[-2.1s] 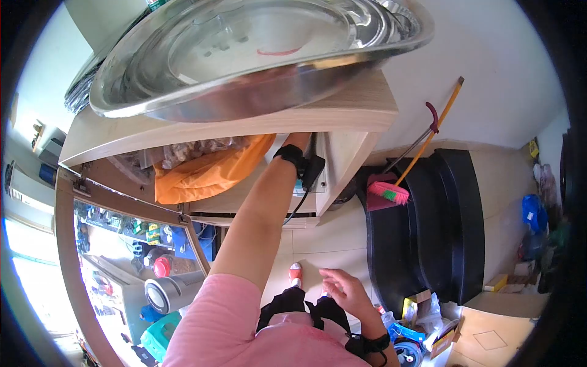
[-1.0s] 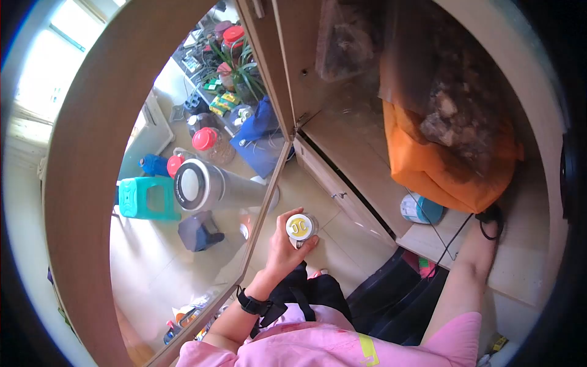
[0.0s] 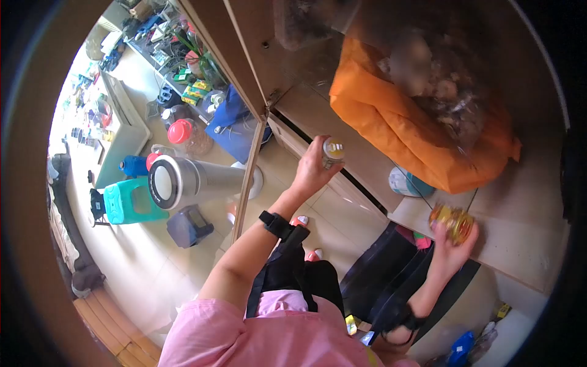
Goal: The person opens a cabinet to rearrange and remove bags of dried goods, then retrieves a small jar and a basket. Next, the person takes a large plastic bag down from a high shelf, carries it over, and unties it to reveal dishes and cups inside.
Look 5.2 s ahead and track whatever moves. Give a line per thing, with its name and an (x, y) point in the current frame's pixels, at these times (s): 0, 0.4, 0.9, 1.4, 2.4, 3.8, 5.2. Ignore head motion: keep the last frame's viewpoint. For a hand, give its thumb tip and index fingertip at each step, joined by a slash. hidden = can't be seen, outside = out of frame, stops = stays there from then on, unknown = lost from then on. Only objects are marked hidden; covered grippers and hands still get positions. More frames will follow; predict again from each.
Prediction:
small jar with white and yellow lid: (333, 151) (325, 126) (323, 99) (351, 118) hidden hidden hidden
small amber jar with gold lid: (452, 223) (365, 165) (345, 119) (371, 122) hidden hidden hidden
wood-framed glass cabinet door: (151, 174) (151, 174) (151, 174) (151, 174) (151, 174) (374, 196) hidden
left hand: (340, 161)/(329, 137) (329, 134)/(319, 113) (330, 106)/(315, 90) (347, 127)/(341, 106) (283, 255)/(279, 244) (418, 237)/(407, 232) (473, 357)/(470, 354)
right hand: (438, 221)/(460, 213) (352, 167)/(370, 155) (333, 120)/(349, 113) (362, 126)/(374, 111) (353, 236)/(351, 225) (457, 345)/(461, 343) outside

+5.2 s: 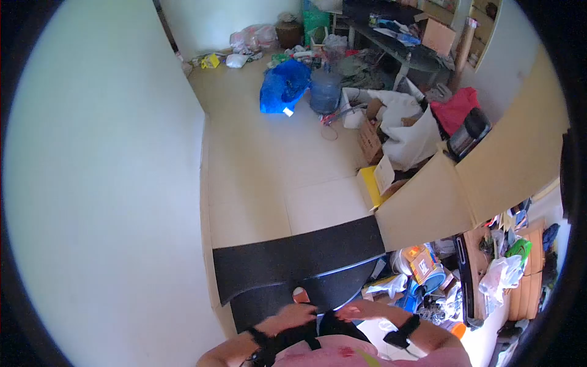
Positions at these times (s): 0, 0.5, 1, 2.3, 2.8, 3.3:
left hand: (315, 317)/(312, 311) (277, 287)/(275, 282) (270, 185)/(268, 187) unknown
right hand: (346, 316)/(340, 313) (348, 266)/(357, 270) (361, 188)/(362, 192) unknown

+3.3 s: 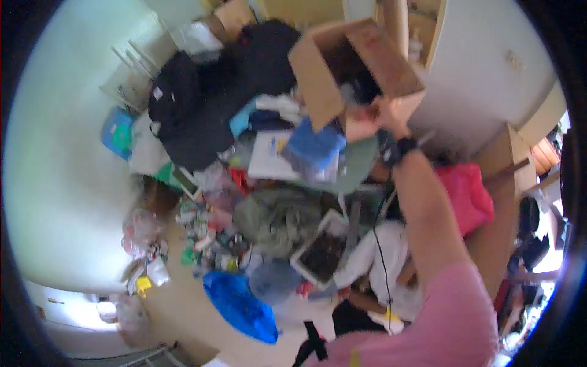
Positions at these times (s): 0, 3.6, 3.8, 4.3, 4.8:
clear ribbed round jar: hidden (333, 187) (333, 243) (312, 330) outside
pink lid with grey handle: hidden (337, 162) (339, 220) (340, 347) outside

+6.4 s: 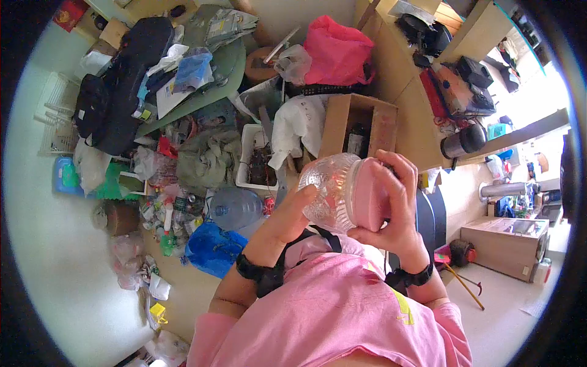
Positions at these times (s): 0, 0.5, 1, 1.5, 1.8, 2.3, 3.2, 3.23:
clear ribbed round jar: (328, 193) (341, 204) (347, 204) (359, 204) (346, 206) (345, 186) (408, 201) (407, 199)
pink lid with grey handle: (371, 195) (376, 206) (387, 207) (398, 203) (382, 205) (379, 183) (429, 210) (427, 209)
left hand: (311, 181)/(327, 163) (334, 187)/(338, 176) (350, 218)/(334, 162) (369, 240)/(340, 176) (323, 190)/(340, 172) (350, 204)/(329, 159) (413, 202)/(406, 169) (411, 201)/(404, 168)
right hand: (346, 236)/(378, 160) (357, 237)/(368, 185) (368, 236)/(387, 172) (408, 195)/(403, 166) (366, 219)/(368, 200) (385, 161)/(379, 146) (433, 203)/(438, 176) (431, 201)/(437, 175)

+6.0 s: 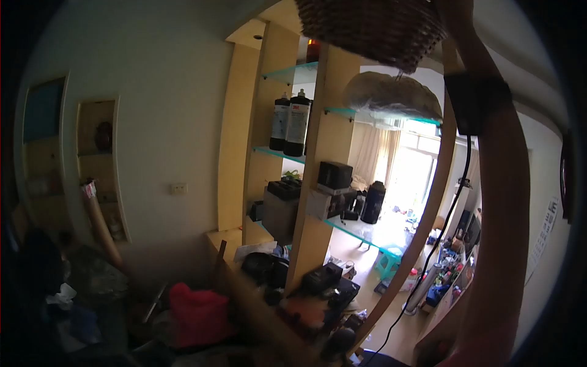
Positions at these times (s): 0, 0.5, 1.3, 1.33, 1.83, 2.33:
wicker basket with handle: (371, 28) (298, 356) outside outside outside outside

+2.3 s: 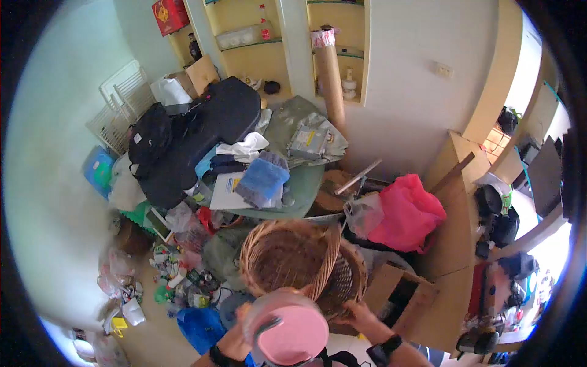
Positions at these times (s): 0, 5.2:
clear ribbed round jar: (280, 328) (434, 311)
pink lid with grey handle: (289, 334) (441, 303)
wicker basket with handle: (301, 261) (280, 131)
left hand: (268, 299)/(291, 296) (450, 324)/(443, 295)

